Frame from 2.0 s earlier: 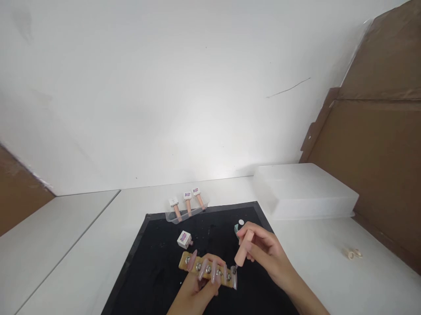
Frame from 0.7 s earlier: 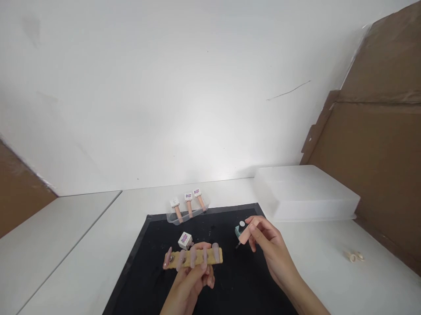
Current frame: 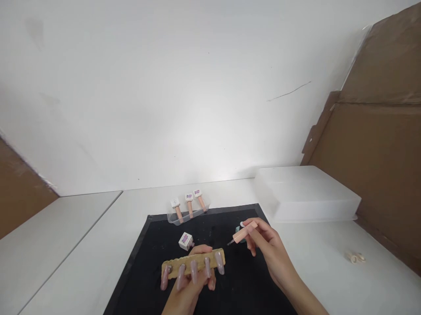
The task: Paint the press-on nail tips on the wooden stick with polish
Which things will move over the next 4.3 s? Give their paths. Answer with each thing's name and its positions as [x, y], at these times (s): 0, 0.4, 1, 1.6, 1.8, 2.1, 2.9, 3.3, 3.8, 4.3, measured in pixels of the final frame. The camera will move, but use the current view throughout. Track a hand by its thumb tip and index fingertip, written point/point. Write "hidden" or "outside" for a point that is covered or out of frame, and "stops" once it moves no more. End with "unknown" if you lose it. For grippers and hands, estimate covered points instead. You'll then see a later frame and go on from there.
wooden stick with mauve painted nail tips: [193, 264] [193, 263] [186, 254] [168, 253] [167, 254] [171, 253] [173, 251] [173, 252] [200, 260] [198, 259]
polish brush with peach handle: [243, 233] [240, 231] [230, 242] [216, 256] [214, 253] [212, 251] [212, 250] [222, 243] [238, 242] [237, 245]
left hand: [201, 268]/[208, 249] [204, 266]/[207, 248] [198, 252]/[201, 242] [181, 246]/[177, 258] [182, 247]/[179, 251] [184, 246]/[179, 254] [185, 246]/[183, 250] [185, 244]/[181, 256] [209, 262]/[213, 255] [208, 262]/[213, 254]
right hand: [249, 223]/[243, 227] [246, 225]/[240, 226] [231, 242]/[230, 241] [220, 260]/[223, 264] [218, 257]/[220, 262] [216, 256]/[216, 260] [217, 255]/[216, 258] [223, 245]/[226, 245] [243, 234]/[238, 238] [243, 240]/[237, 242]

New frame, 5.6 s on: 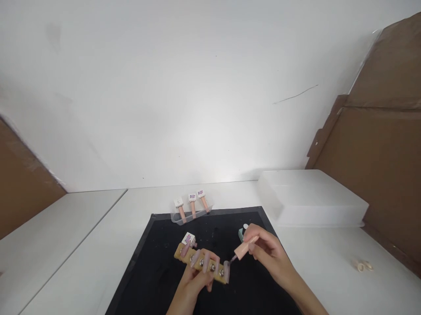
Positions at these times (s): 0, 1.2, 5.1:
polish brush with peach handle: [245, 248] [225, 242] outside
left hand: [216, 269]/[217, 262] [216, 272]/[219, 249] outside
right hand: [248, 240]/[244, 246] [232, 245]/[236, 252] outside

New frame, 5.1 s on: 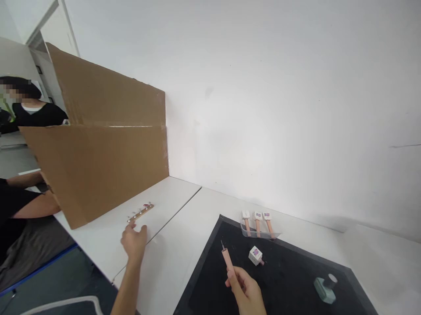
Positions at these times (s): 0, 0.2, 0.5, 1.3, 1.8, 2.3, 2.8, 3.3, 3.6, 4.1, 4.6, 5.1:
wooden stick with clear nail tips and one pink tip: [140, 214] [140, 214] [153, 216] [285, 246] [341, 292] [346, 310] [341, 311] [334, 312] outside outside outside outside
polish brush with peach handle: [228, 262] [237, 264] [261, 266] [351, 272] [388, 283] [382, 281] [386, 283] [390, 286] [401, 289] [407, 291] stops
right hand: [228, 269]/[224, 277] [238, 270]/[230, 276] unknown

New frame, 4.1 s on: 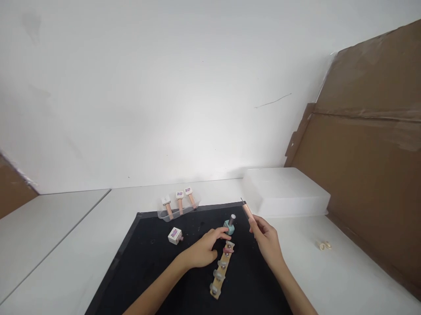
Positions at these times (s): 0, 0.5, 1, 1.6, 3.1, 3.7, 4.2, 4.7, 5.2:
wooden stick with clear nail tips and one pink tip: [222, 270] [212, 290] [223, 289] [216, 267] [210, 257] stops
polish brush with peach handle: [249, 214] [248, 216] [248, 214] [248, 213] [240, 216] [212, 229] [207, 239] [208, 245] [203, 250]
white square polish bottle: [175, 236] [175, 236] [175, 236] [175, 236] [175, 236] [178, 234] [181, 242] [177, 245] [178, 244]
left hand: [211, 255]/[230, 230] [197, 271]/[218, 253] [206, 278]/[208, 271] [196, 263]/[198, 257] [175, 250]/[184, 248] [174, 238]/[175, 230] [171, 231]/[183, 228] [165, 229]/[182, 226] [167, 235]/[178, 223]
right hand: [251, 218]/[246, 217] [249, 220]/[245, 217] [250, 219]/[246, 217] [249, 219]/[245, 216] [241, 221]/[238, 220] [216, 236]/[210, 228] [216, 244]/[208, 238] [217, 249]/[209, 241] [213, 255]/[205, 248]

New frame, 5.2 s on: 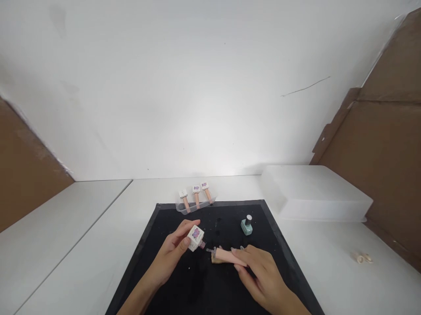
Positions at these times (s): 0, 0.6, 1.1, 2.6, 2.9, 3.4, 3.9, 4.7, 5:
polish brush with peach handle: [228, 256] [227, 258] [236, 249] [245, 208] [223, 203] [239, 202] [246, 229] [229, 248] [229, 247]
white square polish bottle: [195, 238] [196, 239] [195, 236] [186, 236] [185, 234] [204, 229] [213, 218] [205, 217] [208, 218]
teal polish bottle with silver cap: [247, 227] [247, 227] [247, 227] [238, 224] [225, 220] stops
left hand: [189, 235]/[199, 222] [188, 236]/[199, 225] [187, 232]/[196, 220] [179, 229]/[190, 219] [179, 228]/[189, 218] [207, 224]/[206, 221] [211, 208]/[215, 215] [200, 210]/[207, 206] [202, 210]/[210, 206]
right hand: [240, 263]/[231, 254] [238, 266]/[229, 256] [246, 258]/[237, 245] [245, 230]/[242, 212] [230, 227]/[220, 214] [237, 217]/[235, 211] [251, 232]/[242, 224] [234, 253]/[224, 238] [234, 253]/[226, 238]

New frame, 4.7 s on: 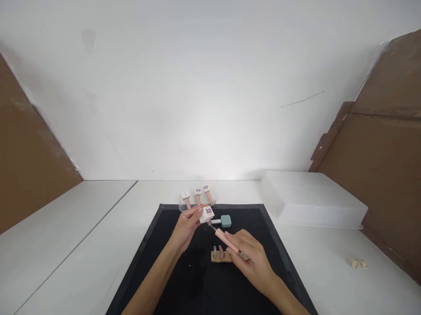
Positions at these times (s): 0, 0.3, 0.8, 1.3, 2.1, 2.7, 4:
polish brush with peach handle: [226, 241] [227, 239] [228, 238] [230, 233] [233, 230] [247, 217] [245, 218]
white square polish bottle: [207, 214] [209, 215] [211, 216] [212, 218] [207, 215] [218, 223] [219, 227]
left hand: [202, 207]/[209, 205] [204, 207]/[211, 205] [206, 211]/[211, 206] [207, 212]/[211, 208] [201, 207]/[208, 206] [219, 219]/[221, 219] [213, 218]/[215, 216]
right hand: [231, 246]/[222, 231] [231, 246]/[224, 231] [232, 244]/[224, 230] [233, 231]/[226, 231] [237, 229]/[229, 227] [253, 217]/[245, 215] [251, 217]/[244, 216]

